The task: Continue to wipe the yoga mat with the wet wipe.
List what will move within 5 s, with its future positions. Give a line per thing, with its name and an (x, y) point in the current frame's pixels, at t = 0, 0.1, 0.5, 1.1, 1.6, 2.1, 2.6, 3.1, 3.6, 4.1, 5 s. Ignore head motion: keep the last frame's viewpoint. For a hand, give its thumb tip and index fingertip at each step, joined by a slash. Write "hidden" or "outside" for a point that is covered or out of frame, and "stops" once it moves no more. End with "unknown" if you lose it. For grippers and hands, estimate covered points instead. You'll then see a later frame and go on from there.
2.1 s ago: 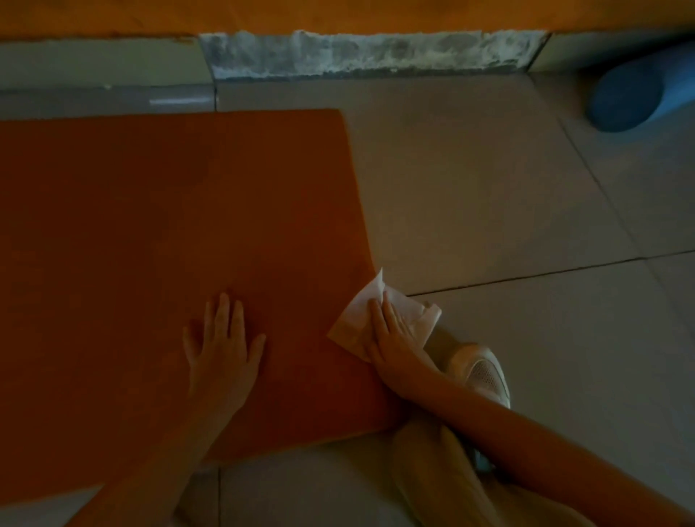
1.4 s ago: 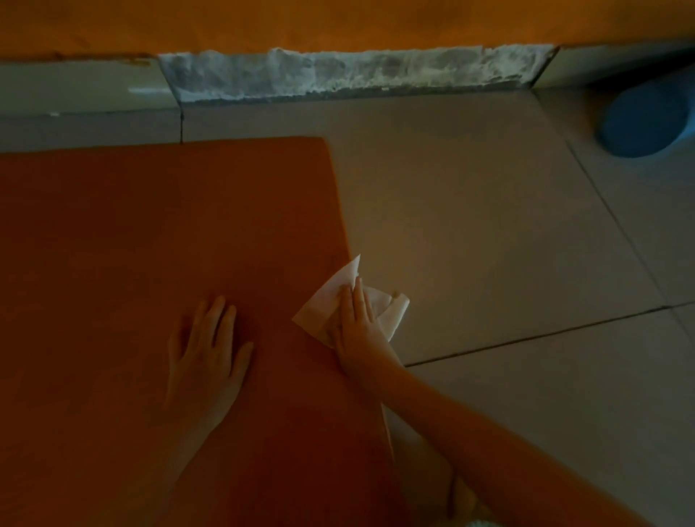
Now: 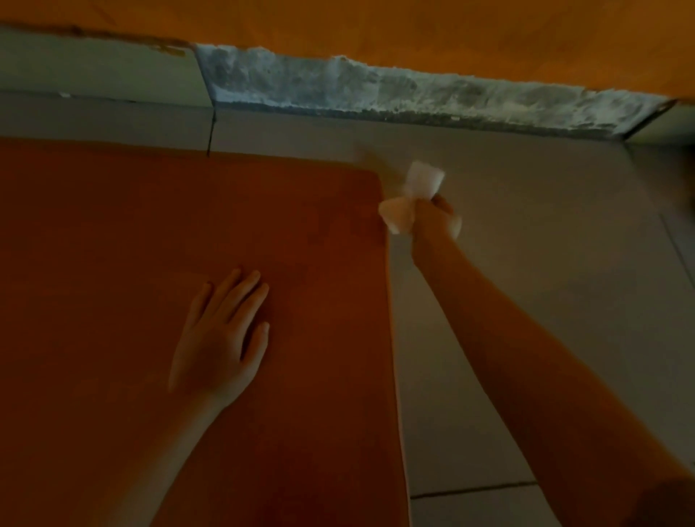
white wet wipe: (410, 198) (383, 224) (379, 231) (368, 193) (378, 216) (387, 301) (399, 320) (412, 392) (400, 349) (397, 411) outside
left hand: (268, 316)/(266, 282) (268, 315)/(266, 281) (267, 316)/(266, 281) (265, 317)/(266, 282) (266, 315)/(265, 280) (263, 316)/(263, 278) (264, 316)/(262, 277) (264, 324)/(256, 280) (265, 325)/(258, 282) (272, 398)/(259, 333) outside
right hand: (414, 207)/(413, 193) (393, 227)/(380, 213) (385, 236)/(377, 246) (380, 193)/(366, 170) (384, 231)/(366, 220) (392, 307)/(386, 313) (409, 344)/(386, 351) (440, 404)/(418, 411) (403, 359)/(388, 387) (410, 417)/(384, 414) outside

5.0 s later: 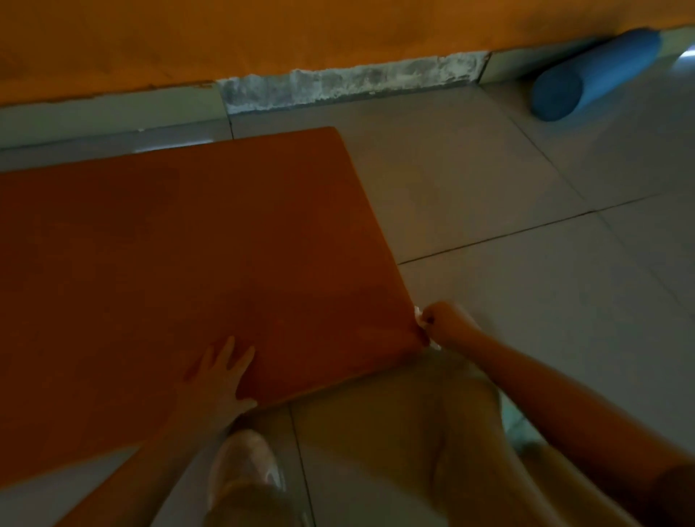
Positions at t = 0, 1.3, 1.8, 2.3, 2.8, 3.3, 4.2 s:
white wet wipe: (421, 321) (348, 382) (350, 379) (351, 376) (244, 419) (140, 451) outside
left hand: (260, 398)/(252, 342) (115, 424)/(109, 381) unknown
right hand: (427, 325)/(429, 338) (357, 392)/(353, 391) unknown

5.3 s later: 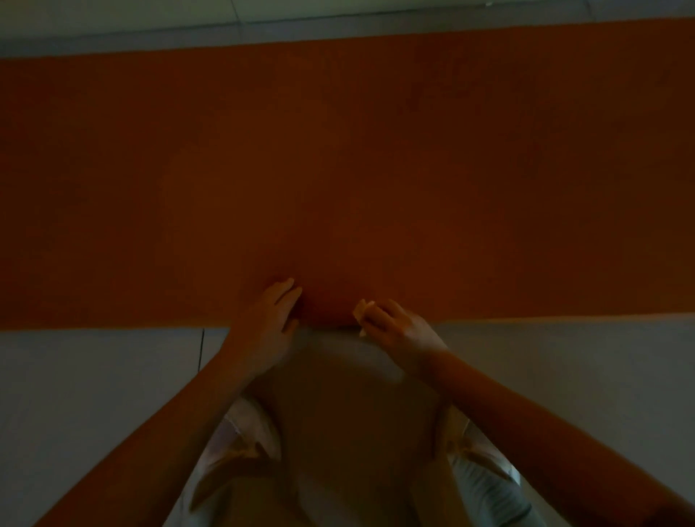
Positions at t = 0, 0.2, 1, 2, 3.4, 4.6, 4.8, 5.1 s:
white wet wipe: (362, 317) (317, 313) (307, 335) (197, 341) (100, 344) outside outside outside
left hand: (297, 314)/(297, 277) (229, 324)/(227, 286) (196, 315)/(201, 285) (100, 337)/(100, 298) (11, 361)/(31, 314) outside outside outside
right hand: (371, 327)/(362, 318) (319, 333)/(306, 317) (322, 351)/(313, 338) (223, 349)/(198, 338) (129, 369)/(108, 352) (26, 352)/(6, 340) (13, 358)/outside outside

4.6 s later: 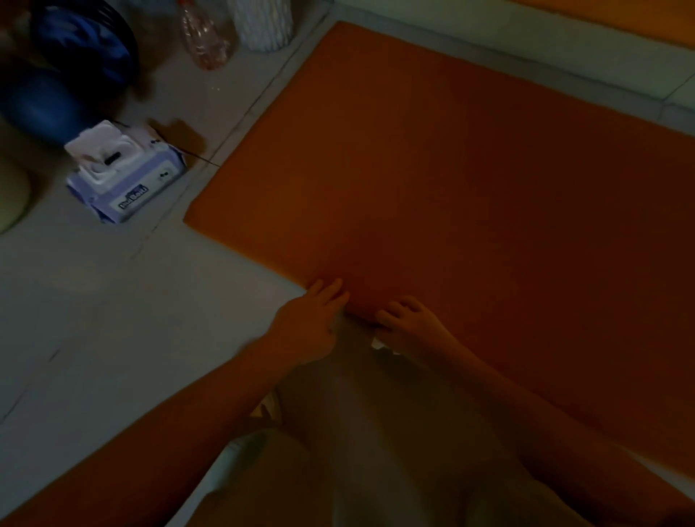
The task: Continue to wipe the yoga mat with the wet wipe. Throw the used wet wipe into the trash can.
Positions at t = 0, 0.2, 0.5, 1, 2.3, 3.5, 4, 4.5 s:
white wet wipe: (380, 343) (376, 338) (359, 327) (344, 321) (272, 290) (139, 151) outside outside
left hand: (335, 325)/(350, 283) (324, 311)/(336, 273) (262, 294)/(279, 252) (256, 290)/(280, 251) (176, 253)/(180, 211) (43, 205)/(68, 201) outside outside
right hand: (404, 363)/(394, 343) (396, 364)/(386, 343) (363, 352)/(357, 327) (317, 305)/(316, 287) (251, 277)/(245, 263) (46, 116)/(47, 110) unknown

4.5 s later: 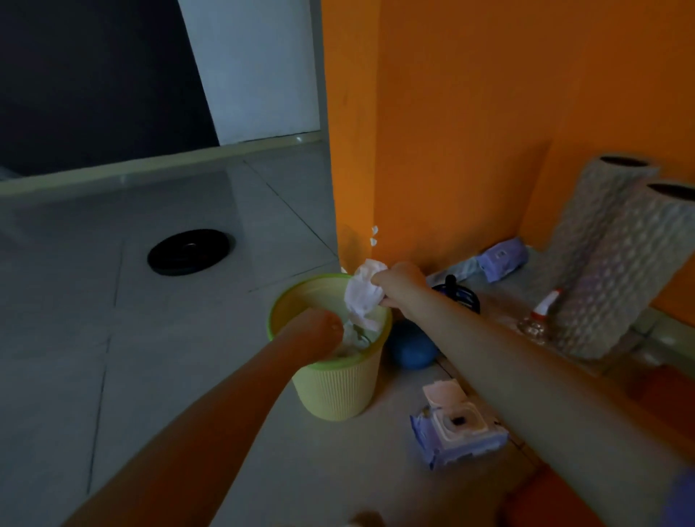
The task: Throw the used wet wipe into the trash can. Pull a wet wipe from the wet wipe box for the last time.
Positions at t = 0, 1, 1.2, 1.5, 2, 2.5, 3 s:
white wet wipe: (364, 291) (338, 344) stops
left hand: (334, 325)/(335, 335) (437, 395)/(449, 383) (449, 424)/(464, 407) (441, 443)/(452, 432) (447, 435)/(455, 437) (446, 431)/(459, 428) (444, 433)/(454, 428)

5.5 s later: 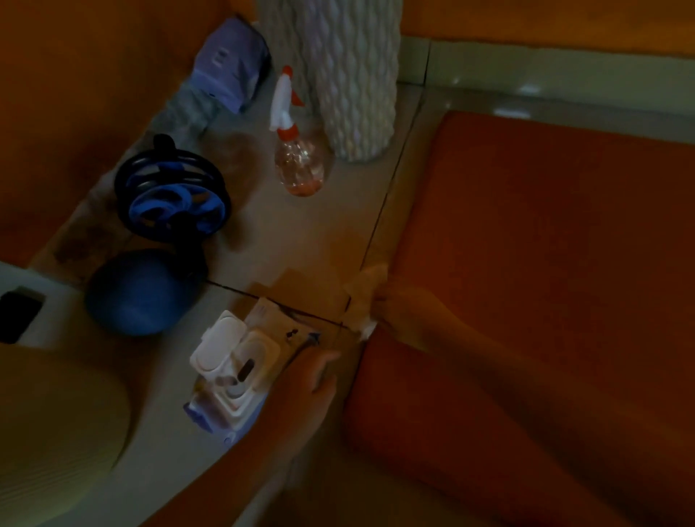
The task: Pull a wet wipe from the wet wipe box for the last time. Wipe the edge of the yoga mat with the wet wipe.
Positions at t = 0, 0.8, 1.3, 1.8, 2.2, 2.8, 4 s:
white wet wipe: (365, 300) (412, 178) (416, 164) (421, 138) (454, 107) (484, 110) (530, 118)
left hand: (337, 369)/(347, 348) (420, 229)/(401, 213) (435, 214)/(411, 217) (433, 214)/(409, 214) (433, 215)/(409, 214) (436, 213)/(419, 198) (477, 141)/(458, 130)
right hand: (369, 314)/(362, 309) (425, 179)/(421, 184) (425, 164)/(421, 157) (430, 133)/(435, 138) (463, 109)/(461, 107) (491, 115)/(489, 120) (543, 118)/(542, 122)

